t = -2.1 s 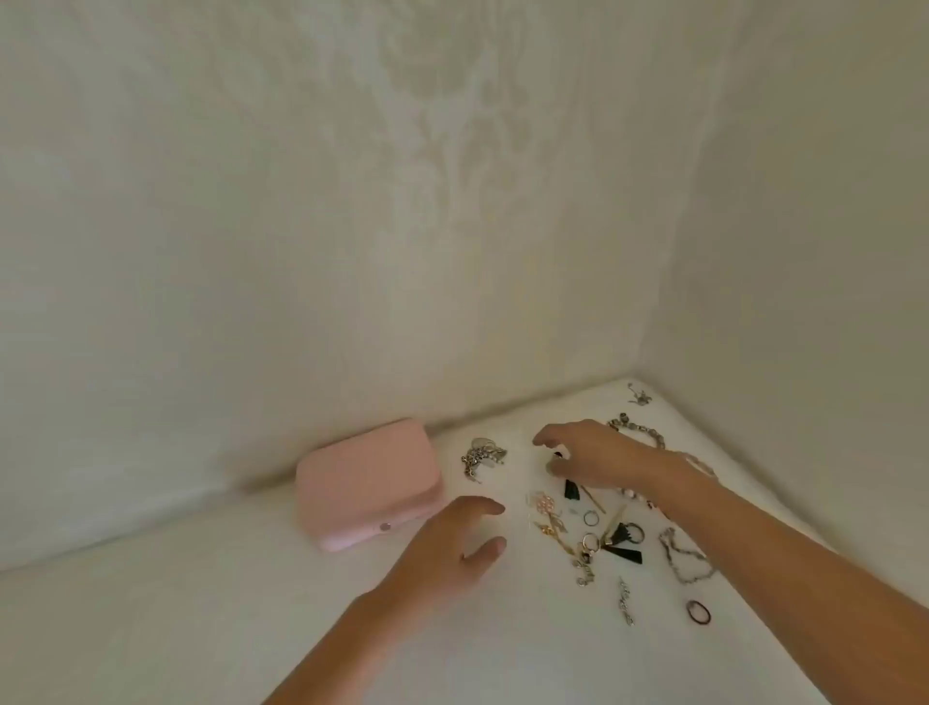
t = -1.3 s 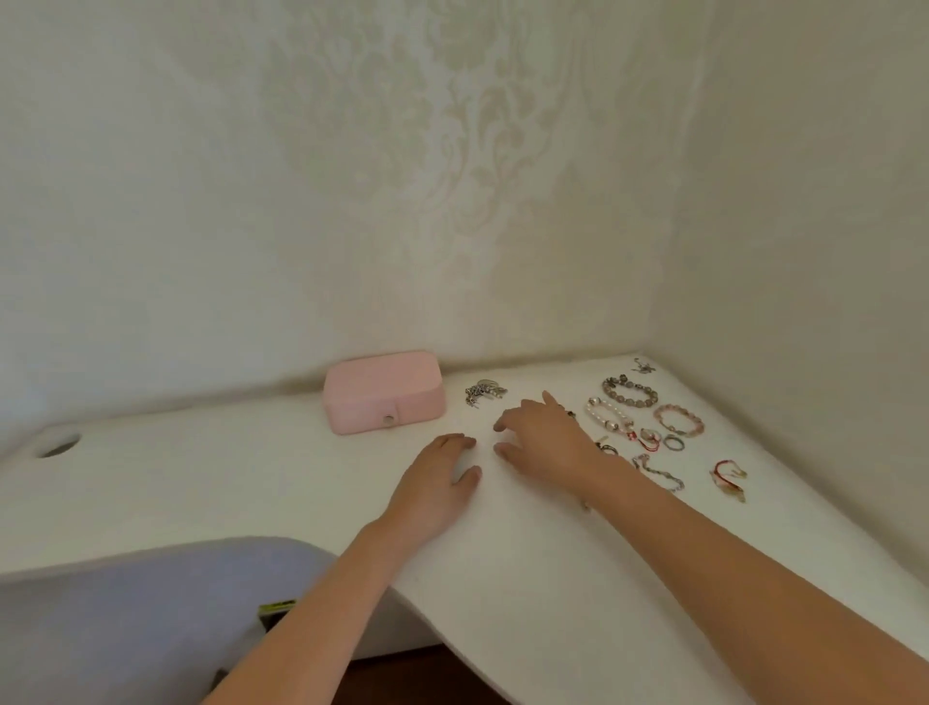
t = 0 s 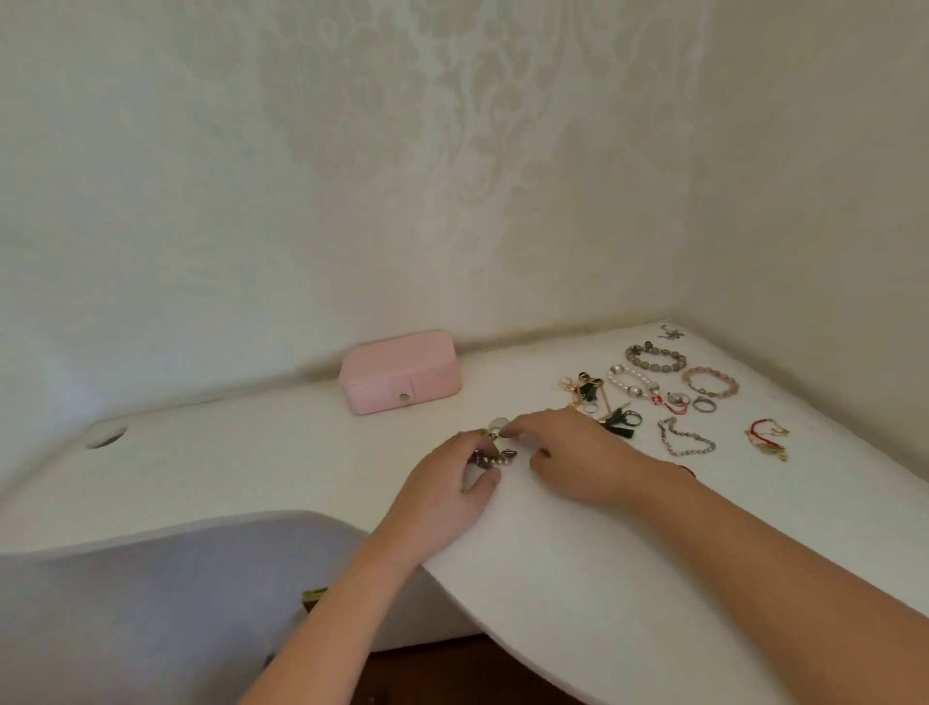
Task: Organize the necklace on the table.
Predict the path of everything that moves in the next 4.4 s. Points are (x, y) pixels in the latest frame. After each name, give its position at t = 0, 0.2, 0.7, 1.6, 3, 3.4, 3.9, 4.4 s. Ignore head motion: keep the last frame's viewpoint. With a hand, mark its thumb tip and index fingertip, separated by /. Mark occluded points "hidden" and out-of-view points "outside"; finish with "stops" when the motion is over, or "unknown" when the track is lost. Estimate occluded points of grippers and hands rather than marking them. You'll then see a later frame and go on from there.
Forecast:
silver necklace with oval pendant: (496, 445) (481, 466) (483, 456) (518, 437) (500, 438) (500, 405) (481, 347) (484, 311)
left hand: (497, 467)/(501, 454) (475, 464)/(480, 454) (442, 464)/(466, 438) (513, 436)/(516, 439) (435, 407)/(448, 441) (410, 390)/(420, 431) (401, 389)/(404, 427) (396, 399)/(394, 422)
right hand: (538, 447)/(497, 419) (508, 474)/(477, 444) (505, 453)/(491, 453) (524, 400)/(519, 401) (551, 353)/(543, 364) (595, 310)/(570, 309) (519, 213)/(481, 211) (526, 48)/(481, 49)

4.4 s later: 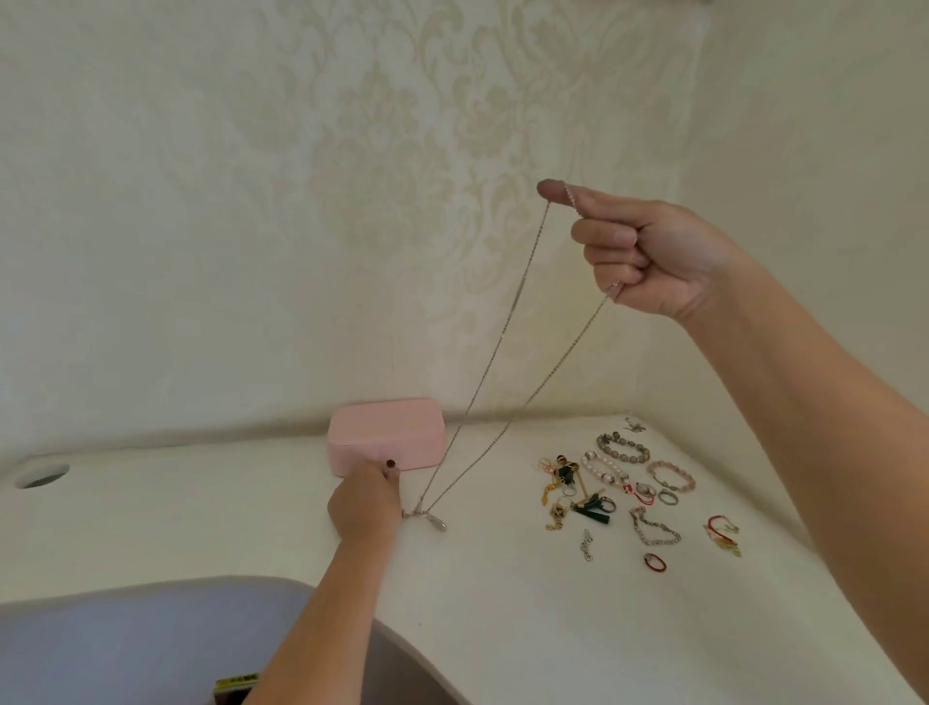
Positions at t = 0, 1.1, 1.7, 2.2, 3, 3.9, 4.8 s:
silver necklace with oval pendant: (496, 392) (531, 373) (494, 423) (485, 496) (491, 488) stops
thin gold necklace: hidden hidden hidden hidden (386, 507) (499, 482) (535, 362)
left hand: (385, 463)/(379, 486) (364, 467)/(357, 484) (369, 455)/(363, 478) (371, 454)/(363, 473) (351, 460)/(355, 483) (347, 474)/(347, 493) (330, 473)/(327, 491)
right hand: (574, 204)/(537, 196) (526, 131)/(493, 117) (483, 234)/(463, 239) (470, 417)/(472, 425) (418, 507)/(403, 512) (575, 419)/(558, 432) (559, 255)/(539, 272)

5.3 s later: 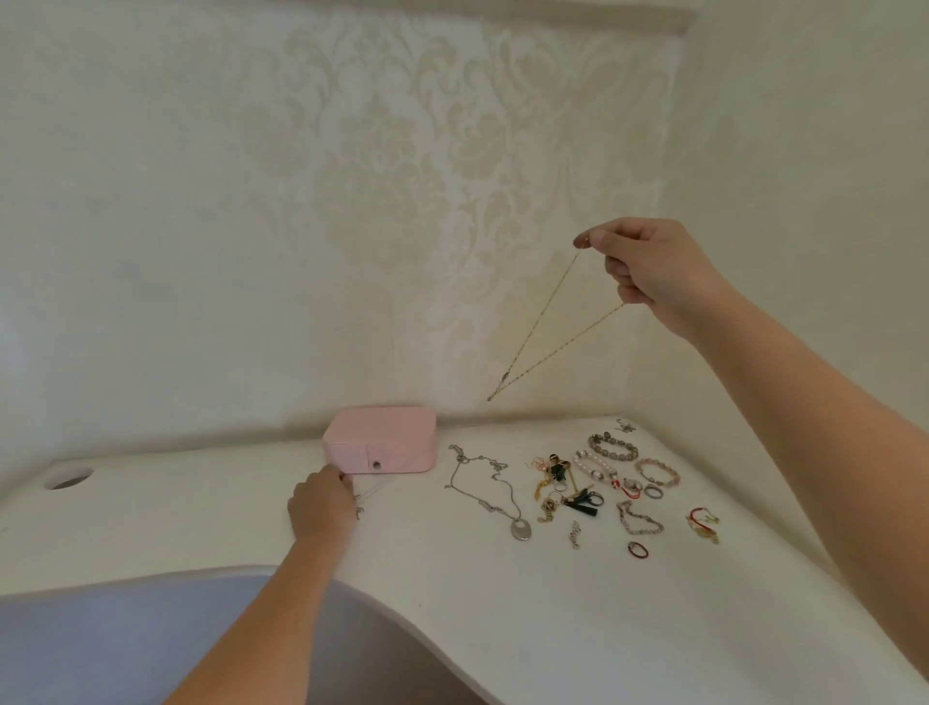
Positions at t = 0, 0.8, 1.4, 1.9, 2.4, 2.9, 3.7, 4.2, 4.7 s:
thin gold necklace: (540, 337) (546, 345) (445, 454) (398, 475) stops
thin silver necklace with small beads: hidden (439, 514) (439, 514) (439, 514) (388, 513) (402, 511) (435, 388) (461, 365) (527, 413)
thin silver necklace with small pendant: hidden (363, 512) (363, 512) (363, 512) (344, 507) (345, 520) (351, 378) (346, 376) (353, 477)
left hand: (338, 475)/(335, 488) (467, 338)/(445, 365) (365, 426)/(377, 429) (336, 464)/(338, 474) (365, 505)/(374, 504) (354, 515)/(368, 518) (344, 354)/(347, 376) (338, 356)/(344, 361) (363, 441)/(374, 445)
right hand: (596, 235)/(578, 249) (581, 300)/(568, 314) (508, 448)/(502, 457) (453, 456)/(459, 467) (396, 505)/(386, 504) (435, 498)/(422, 498) (477, 370)/(474, 372) (545, 331)/(543, 333) (542, 354)/(527, 363)

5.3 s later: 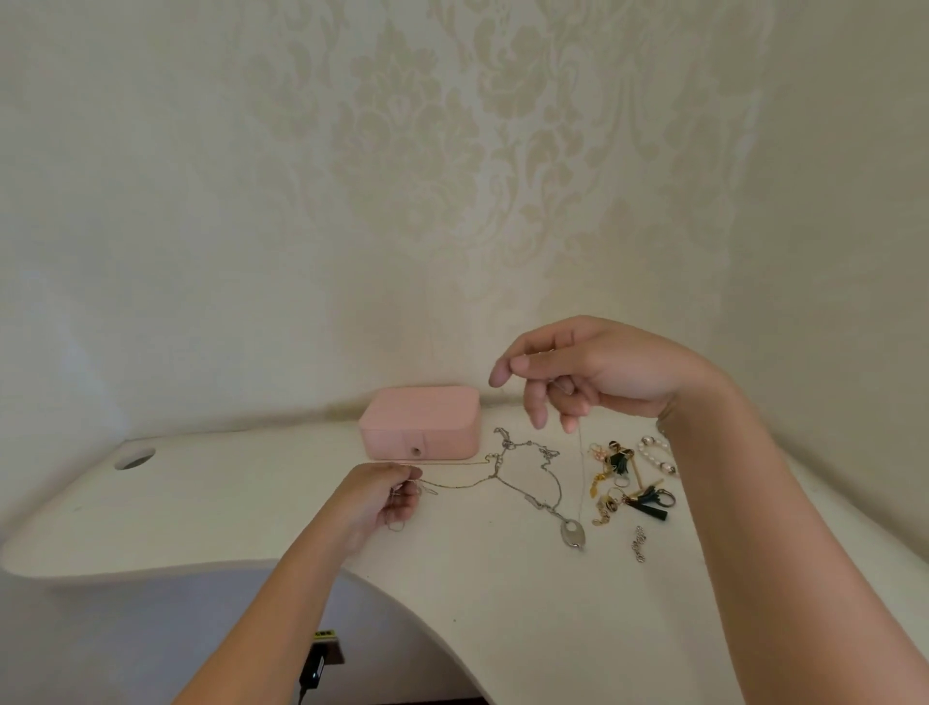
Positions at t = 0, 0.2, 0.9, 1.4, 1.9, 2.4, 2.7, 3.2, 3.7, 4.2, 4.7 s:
thin silver necklace with small beads: (581, 472) (488, 494) (383, 482) (417, 518) (476, 539) (524, 553) stops
thin silver necklace with small pendant: (402, 501) (378, 491) hidden hidden hidden (396, 488) (451, 469) (456, 482) (478, 486) (495, 470) (502, 460)
left hand: (406, 473)/(422, 477) (361, 466)/(381, 463) (331, 462)/(343, 436) (333, 463)/(344, 441) (339, 467)/(351, 445) (412, 466)/(431, 467) (457, 449)/(478, 465) (438, 480)/(467, 473) (447, 495)/(464, 480) (467, 486)/(471, 481) (469, 472)/(459, 470)
right hand: (509, 369)/(490, 386) (468, 372)/(438, 367) (354, 413)/(345, 375) (439, 444)/(441, 406) (561, 523)/(549, 501) (630, 569)/(642, 563) (479, 509)/(464, 470) (494, 480)/(479, 492) (503, 497)/(502, 497) (580, 447)/(534, 415) (564, 463)/(546, 401)

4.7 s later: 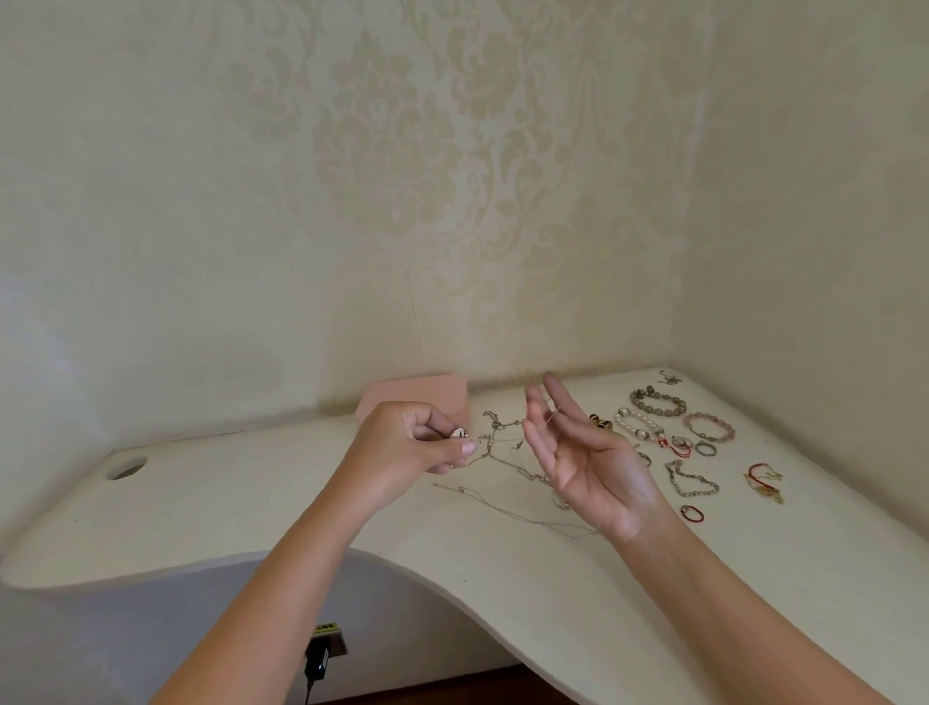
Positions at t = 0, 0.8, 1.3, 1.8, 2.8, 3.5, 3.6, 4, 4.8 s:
thin silver necklace with small pendant: (501, 432) (506, 421) (497, 445) (489, 449) (509, 466) (511, 469) (518, 467) (507, 455) (513, 489)
left hand: (471, 446)/(462, 445) (488, 429)/(480, 440) (491, 421)/(497, 439) (481, 418)/(485, 439) (494, 426)/(494, 443) (511, 445)/(506, 472) (504, 433)/(505, 454) (475, 403)/(480, 424) (499, 418)/(498, 434)
right hand: (559, 425)/(537, 376) (551, 397)/(510, 402) (544, 391)/(501, 398) (547, 400)/(531, 412) (498, 451)/(502, 453) (507, 438)/(506, 456) (512, 438)/(510, 455) (537, 424)/(529, 439) (513, 434)/(488, 440)

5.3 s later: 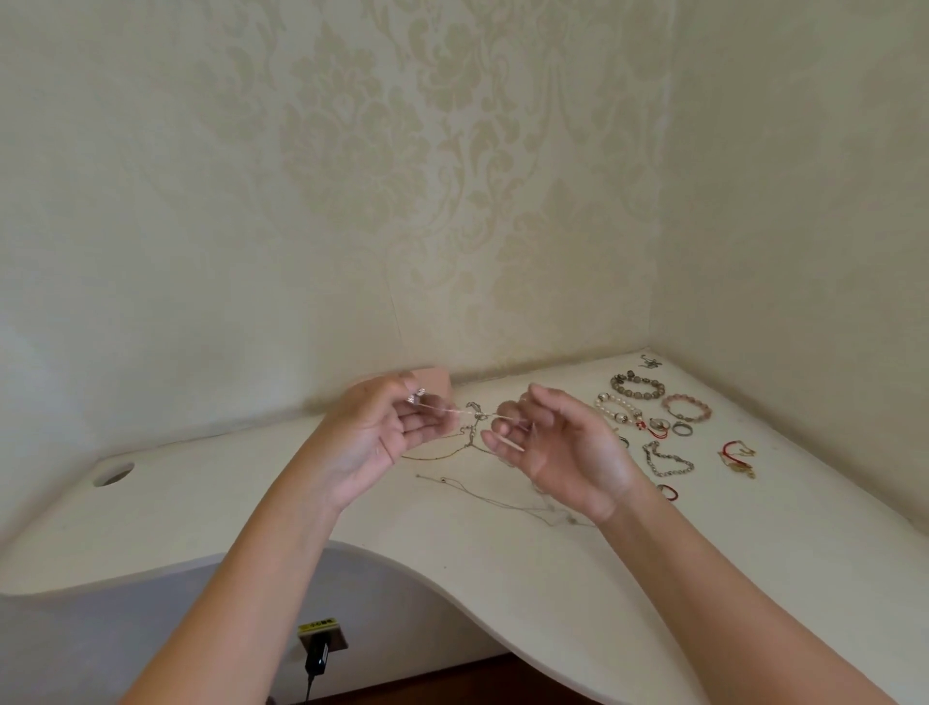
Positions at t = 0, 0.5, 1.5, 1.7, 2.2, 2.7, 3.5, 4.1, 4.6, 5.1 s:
thin silver necklace with small pendant: (472, 416) (446, 425) (412, 461) (429, 497) (420, 520) (413, 522) (382, 507) hidden hidden hidden
left hand: (429, 383)/(421, 392) (370, 399)/(364, 403) (358, 428)/(339, 436) (395, 489)/(398, 479) (360, 470)/(355, 488) (342, 466)/(342, 468) (521, 416)/(523, 386) (634, 361)/(641, 352) (650, 363)/(642, 371) (641, 363)/(628, 370)
right hand: (522, 390)/(549, 424) (569, 378)/(564, 380) (512, 403)/(506, 410) (490, 424)/(492, 432) (471, 487)/(465, 502) (463, 496)/(459, 494) (681, 425)/(649, 413) (702, 404)/(681, 390) (706, 401)/(688, 390) (707, 398)/(691, 388)

